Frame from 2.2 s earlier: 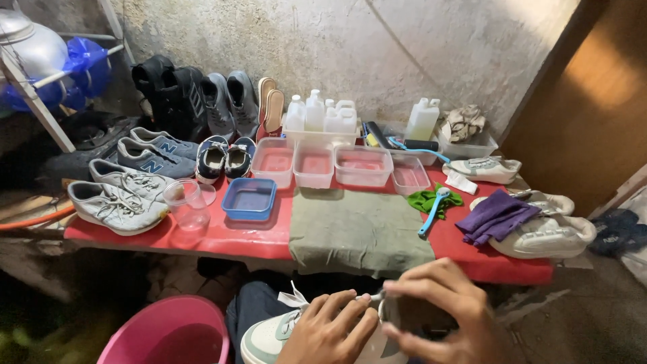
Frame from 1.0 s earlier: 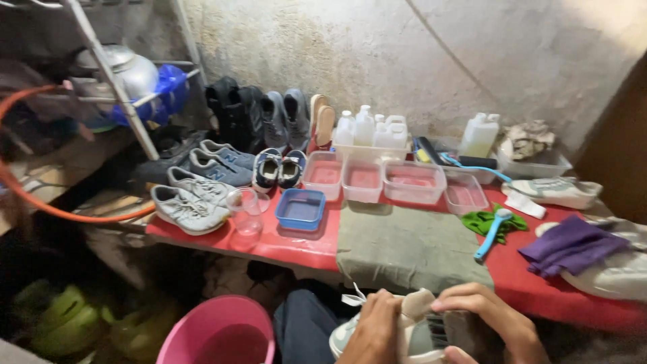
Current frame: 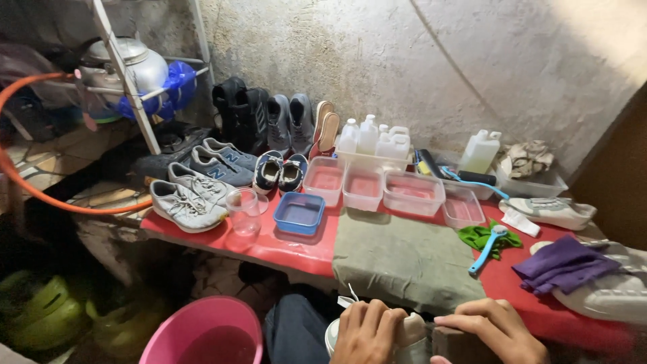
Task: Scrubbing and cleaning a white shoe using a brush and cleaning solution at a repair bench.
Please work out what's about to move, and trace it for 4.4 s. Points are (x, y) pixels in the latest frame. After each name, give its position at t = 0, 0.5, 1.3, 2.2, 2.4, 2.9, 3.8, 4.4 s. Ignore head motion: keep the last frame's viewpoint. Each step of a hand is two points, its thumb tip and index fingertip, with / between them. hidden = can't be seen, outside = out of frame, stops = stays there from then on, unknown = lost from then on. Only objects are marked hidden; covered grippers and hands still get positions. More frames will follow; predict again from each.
white sneaker with grey-green panels: (382, 340) (400, 345) (410, 339) (399, 344) (400, 342) (414, 331) (426, 324) (442, 328)
dark wooden block brush: (455, 346) (466, 355) (481, 342) (486, 350) outside (501, 356) (492, 338) (517, 295)
left hand: (405, 323)/(401, 314) (411, 339)/(416, 332) (423, 337)/(417, 340) (401, 356)/(417, 343) (403, 354)/(418, 341) outside/(418, 352) (373, 350)/(383, 326) outside/(404, 334)
right hand: (434, 348)/(433, 325) (448, 337)/(445, 333) (451, 342)/(464, 312) (445, 356)/(459, 319) outside/(451, 342) (470, 361)/(475, 323) (459, 346)/(472, 312) (555, 270)/(512, 267)

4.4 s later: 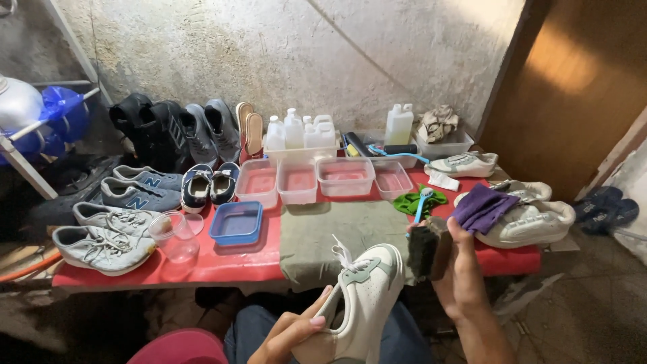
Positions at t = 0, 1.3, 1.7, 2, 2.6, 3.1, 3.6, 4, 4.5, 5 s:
white sneaker with grey-green panels: (356, 305) (344, 292) (348, 305) (344, 301) (338, 298) (339, 295) (335, 295) (335, 293) (345, 294) (359, 299)
dark wooden block brush: (430, 251) (443, 253) (390, 318) (366, 328) (370, 308) (365, 325) (378, 317) (398, 290) (398, 302) (402, 321)
left hand: (314, 359)/(324, 322) (316, 337)/(304, 299) (333, 339)/(328, 310) (349, 339)/(327, 311) (330, 340)/(320, 305) (328, 331)/(318, 306) (313, 341)/(310, 305) (327, 336)/(312, 305) (333, 338)/(328, 314) (335, 325)/(342, 330)
right hand: (454, 220)/(422, 227) (469, 230)/(435, 230) (364, 346)/(379, 291) (336, 352)/(348, 307) (336, 339)/(352, 293) (336, 350)/(348, 305) (354, 332)/(367, 288) (367, 305)/(381, 269) (375, 315)/(383, 279) (376, 327)/(382, 289)

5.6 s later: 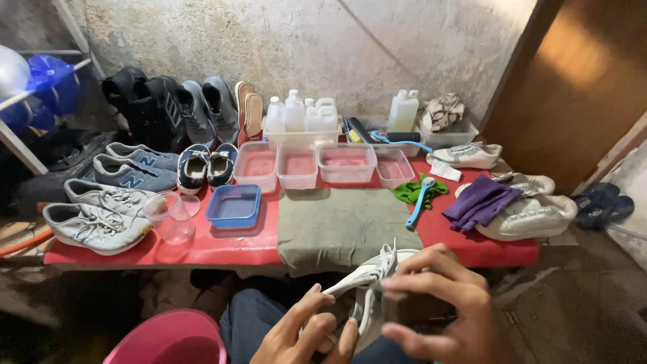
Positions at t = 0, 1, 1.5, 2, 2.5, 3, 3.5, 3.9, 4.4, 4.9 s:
white sneaker with grey-green panels: (364, 295) (365, 295) (355, 298) (355, 319) (362, 308) (346, 296) (335, 303) (339, 313) (334, 322) (337, 324)
dark wooden block brush: (409, 309) (419, 288) (424, 272) (438, 290) (435, 285) (428, 282) (401, 288) (376, 330) (389, 323) (386, 310)
left hand: (348, 317)/(343, 331) (343, 314)/(350, 317) (320, 333)/(339, 314) (321, 354)/(339, 332) (340, 347)/(338, 321) (329, 342)/(315, 299) (336, 336)/(318, 290) (343, 341)/(326, 279) (359, 350)/(325, 289) (352, 347)/(329, 285)
right hand: (386, 325)/(388, 283) (397, 299)/(395, 265) (404, 281)/(401, 258) (421, 291)/(417, 264) (408, 293)/(411, 261) (396, 290)/(403, 262) (365, 303)/(374, 269) (354, 340)/(354, 297) (362, 337)/(363, 293) (356, 325)/(361, 286)

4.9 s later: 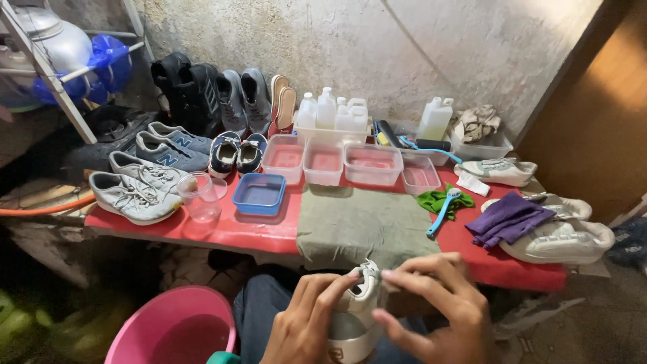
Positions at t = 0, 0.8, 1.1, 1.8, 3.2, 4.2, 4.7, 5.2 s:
white sneaker with grey-green panels: (356, 311) (354, 315) (352, 316) (357, 324) (359, 318) (345, 303) (353, 320) (351, 340)
dark wooden block brush: (406, 303) (385, 298) (381, 307) (378, 301) (481, 239) (445, 237) stops
left hand: (368, 335)/(352, 273) (361, 320)/(352, 263) (367, 329)/(350, 260) (365, 350)/(351, 263) (365, 363)/(329, 268) (357, 339)/(331, 264) outside/(336, 275) outside/(356, 324)
right hand: (375, 313)/(384, 277) (362, 310)/(374, 276) (357, 321)/(371, 284) (357, 322)/(366, 294) (490, 225)/(497, 226) (414, 358)/(426, 352) unknown

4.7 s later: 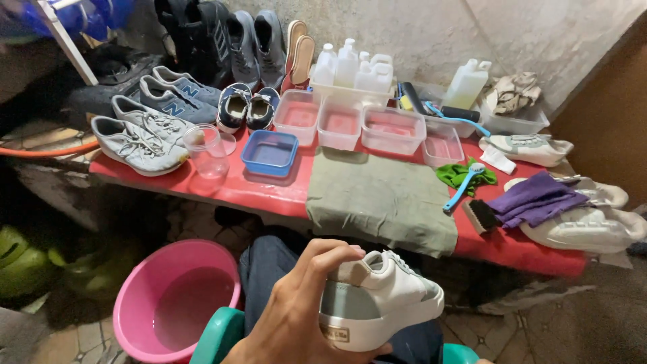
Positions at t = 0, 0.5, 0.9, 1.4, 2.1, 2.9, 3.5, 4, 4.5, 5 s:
white sneaker with grey-green panels: (374, 301) (375, 328) (366, 332) (367, 317) (372, 328) (371, 328) (372, 330) (364, 326) (361, 328) (367, 335)
pale beige wiping cloth: hidden (424, 351) (411, 342) (416, 335) (427, 331) (413, 341) (419, 346) (411, 328) (419, 340) (470, 343)
left hand: (390, 349)/(358, 251) (379, 360)/(380, 309) (378, 352)/(388, 332) (398, 338)/(391, 355) (373, 361)/(373, 337) (391, 351)/(375, 343) (388, 358)/(372, 343) (368, 363)/(366, 317) (368, 361)/(365, 318) outside/(345, 310)

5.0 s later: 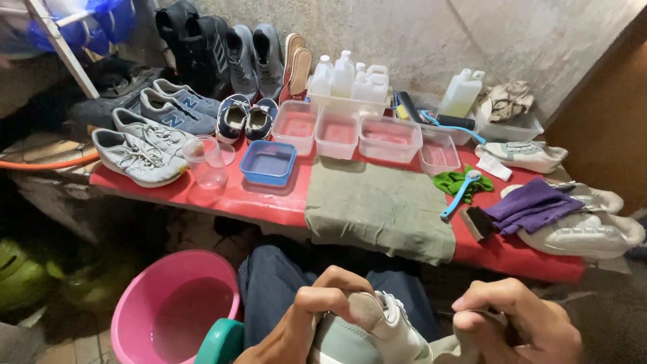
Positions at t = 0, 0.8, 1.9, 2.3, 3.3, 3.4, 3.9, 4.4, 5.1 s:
pale beige wiping cloth: (467, 344) (420, 348) (400, 349) (401, 342) (398, 341) (406, 345) (477, 353) (413, 338) (406, 343)
left hand: outside/(344, 311) (341, 361)/(334, 309) outside/(378, 314) (372, 362)/(372, 307) (373, 325)/(371, 319) (372, 331)/(371, 317) (369, 362)/(351, 293) (357, 363)/(353, 304) (366, 356)/(359, 318)
right hand: (459, 306)/(460, 306) (402, 337)/(395, 328) (399, 335)/(381, 332) (406, 325)/(391, 327) (386, 327)/(379, 321) (395, 311)/(389, 306) outside (403, 315)/(394, 312) (394, 320)/(389, 320)

